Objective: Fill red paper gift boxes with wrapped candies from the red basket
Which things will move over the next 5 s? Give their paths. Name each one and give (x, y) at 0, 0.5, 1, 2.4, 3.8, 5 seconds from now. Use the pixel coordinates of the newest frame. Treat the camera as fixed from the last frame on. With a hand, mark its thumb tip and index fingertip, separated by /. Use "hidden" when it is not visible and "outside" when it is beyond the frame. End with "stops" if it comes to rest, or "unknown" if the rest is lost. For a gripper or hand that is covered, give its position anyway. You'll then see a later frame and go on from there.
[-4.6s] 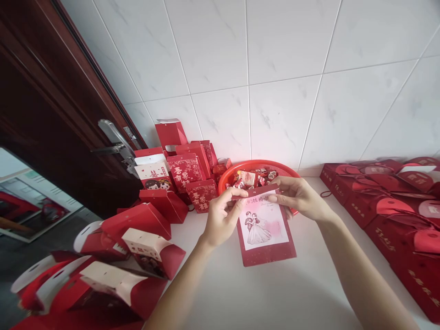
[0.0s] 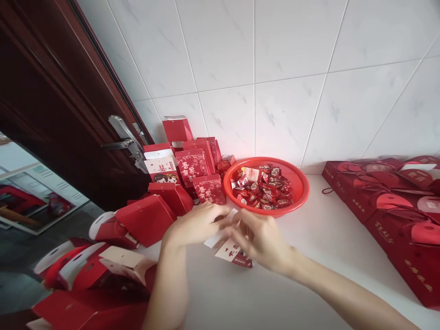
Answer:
red and cream gift box with cartoon couple: (234, 247) (247, 245) stops
handful of red wrapped candies: hidden hidden (272, 185) (284, 175) (274, 179) (279, 175)
left hand: (234, 220)/(225, 232) (262, 213)/(249, 224) (267, 212)/(247, 221) (258, 172)/(261, 173) (265, 182)/(272, 181) (261, 190)/(265, 182)
right hand: (229, 230)/(233, 230) (254, 218)/(268, 230) (271, 190)/(272, 187) (277, 170)/(280, 170) (272, 179)/(278, 177) (275, 175)/(278, 174)

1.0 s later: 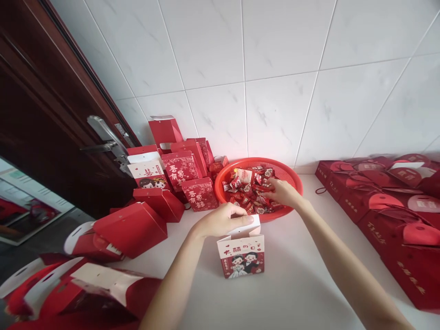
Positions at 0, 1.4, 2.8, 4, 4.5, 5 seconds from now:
handful of red wrapped candies: (265, 187) (277, 176) (267, 181) (272, 176) (270, 177) (267, 177)
left hand: (258, 219)/(238, 228) (251, 174)/(253, 174) (258, 184)/(265, 182) (254, 192)/(258, 184) (258, 184)/(260, 174) (259, 185)/(260, 179)
right hand: (264, 192)/(265, 189) (270, 172)/(273, 171) (265, 181)/(271, 179) (267, 177)/(271, 176) (265, 179)/(270, 177) (265, 179)/(268, 178)

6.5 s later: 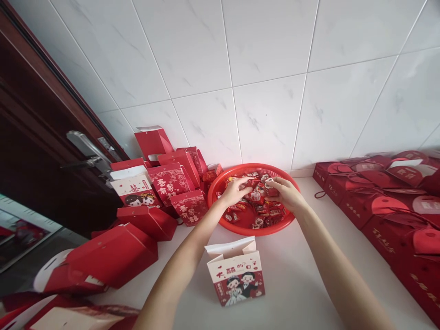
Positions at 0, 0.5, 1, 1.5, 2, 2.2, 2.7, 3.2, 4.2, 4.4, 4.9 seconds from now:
left hand: (251, 189)/(254, 184) (249, 191)/(259, 186) (255, 192)/(254, 172) (258, 193)/(259, 179) (257, 191)/(258, 182) (257, 190)/(258, 181) (252, 181)/(255, 179) (234, 208)/(241, 206) (235, 210)/(243, 211) (237, 213)/(243, 210) (259, 227)/(266, 220)
right hand: (262, 182)/(268, 184) (260, 185)/(267, 187) (263, 183)/(267, 184) (260, 191)/(260, 180) (260, 188)/(261, 184) (259, 193)/(261, 187) (262, 191)/(263, 185) stops

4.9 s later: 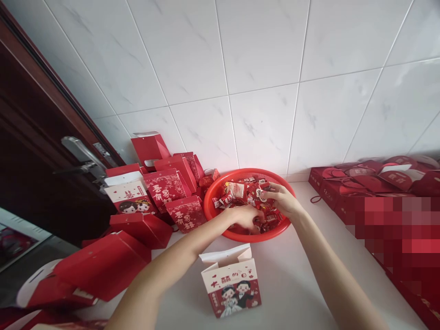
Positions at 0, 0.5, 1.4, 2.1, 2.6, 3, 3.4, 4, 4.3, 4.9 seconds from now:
handful of red wrapped candies: (263, 193) (264, 193) (267, 190) (268, 189) (269, 188) (267, 189) (264, 192) (265, 190) (265, 188) (269, 186)
left hand: (256, 234)/(262, 225) (240, 216)/(243, 215) (263, 220)/(269, 215) (254, 211)/(252, 212) (252, 209)/(252, 208) (247, 203)/(243, 203) (246, 206)/(243, 204) (243, 211)/(247, 203) (252, 218)/(258, 219) (255, 211)/(258, 211)
right hand: (259, 195)/(259, 189) (259, 195)/(259, 188) (263, 190)/(267, 187) (263, 190)/(266, 184) (263, 189)/(266, 184) (261, 191)/(264, 185) (259, 195)/(259, 186) (260, 189)/(262, 186) (261, 188)/(263, 185) (264, 184)/(268, 183)

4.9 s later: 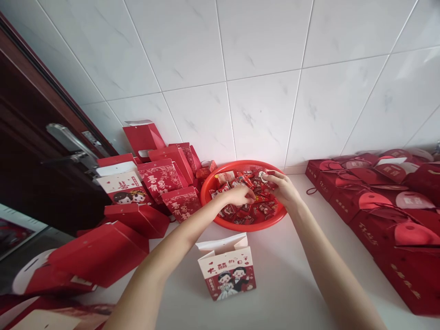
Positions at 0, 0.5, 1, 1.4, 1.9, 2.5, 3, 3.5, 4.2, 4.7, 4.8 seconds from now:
red and cream gift box with cartoon couple: (228, 270) (228, 270) (228, 270) (228, 270) (228, 270) (228, 270) (228, 270) (228, 270) (236, 264) stops
handful of red wrapped candies: (266, 177) (274, 174) (274, 174) (275, 174) (274, 175) (253, 185) (246, 192) (254, 188) (265, 207) (247, 231) (250, 230)
left hand: (251, 202)/(255, 202) (257, 203)/(263, 195) (254, 201)/(257, 199) (259, 202)/(267, 198) (255, 205)/(262, 200) (238, 199)/(237, 181) (224, 197)/(224, 186) (211, 206)/(215, 194) (227, 259)/(230, 242) (227, 275)/(230, 246) (228, 275)/(234, 240)
right hand: (261, 175)/(265, 175) (272, 168)/(277, 170) (273, 168)/(278, 170) (273, 170)/(278, 171) (270, 172)/(277, 171) (250, 188)/(251, 178) (237, 203)/(240, 184) (247, 195)/(251, 179) (265, 223)/(259, 195) (247, 246)/(224, 231) (247, 243)/(227, 228)

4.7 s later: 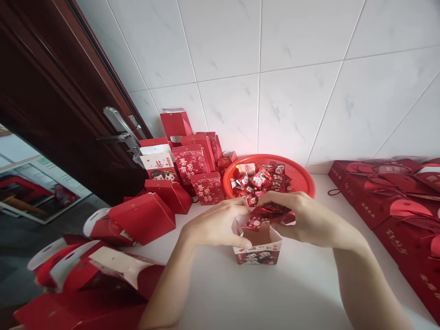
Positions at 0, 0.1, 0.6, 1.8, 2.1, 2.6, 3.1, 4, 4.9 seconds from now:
red and cream gift box with cartoon couple: (258, 245) (257, 244) (258, 246) (268, 243) (267, 242) (266, 242) (265, 240) (258, 232) (262, 213)
handful of red wrapped candies: (271, 214) (274, 213) (265, 218) (292, 201) (293, 212) (272, 226) (265, 234) hidden hidden
left hand: (250, 248)/(252, 226) (250, 248)/(255, 221) (251, 249)/(261, 221) (261, 256)/(275, 222) (260, 251)/(273, 216) (259, 245)/(269, 222) (259, 245)/(268, 216) (251, 213)/(258, 209) (252, 192)/(251, 177)
right hand: (271, 225)/(252, 209) (272, 223)/(254, 207) (257, 232)/(258, 218) (272, 200)/(279, 196) (285, 204)/(282, 196) (266, 228)/(268, 226) (268, 219)/(270, 224) (271, 219)/(270, 210) (280, 187)/(284, 196)

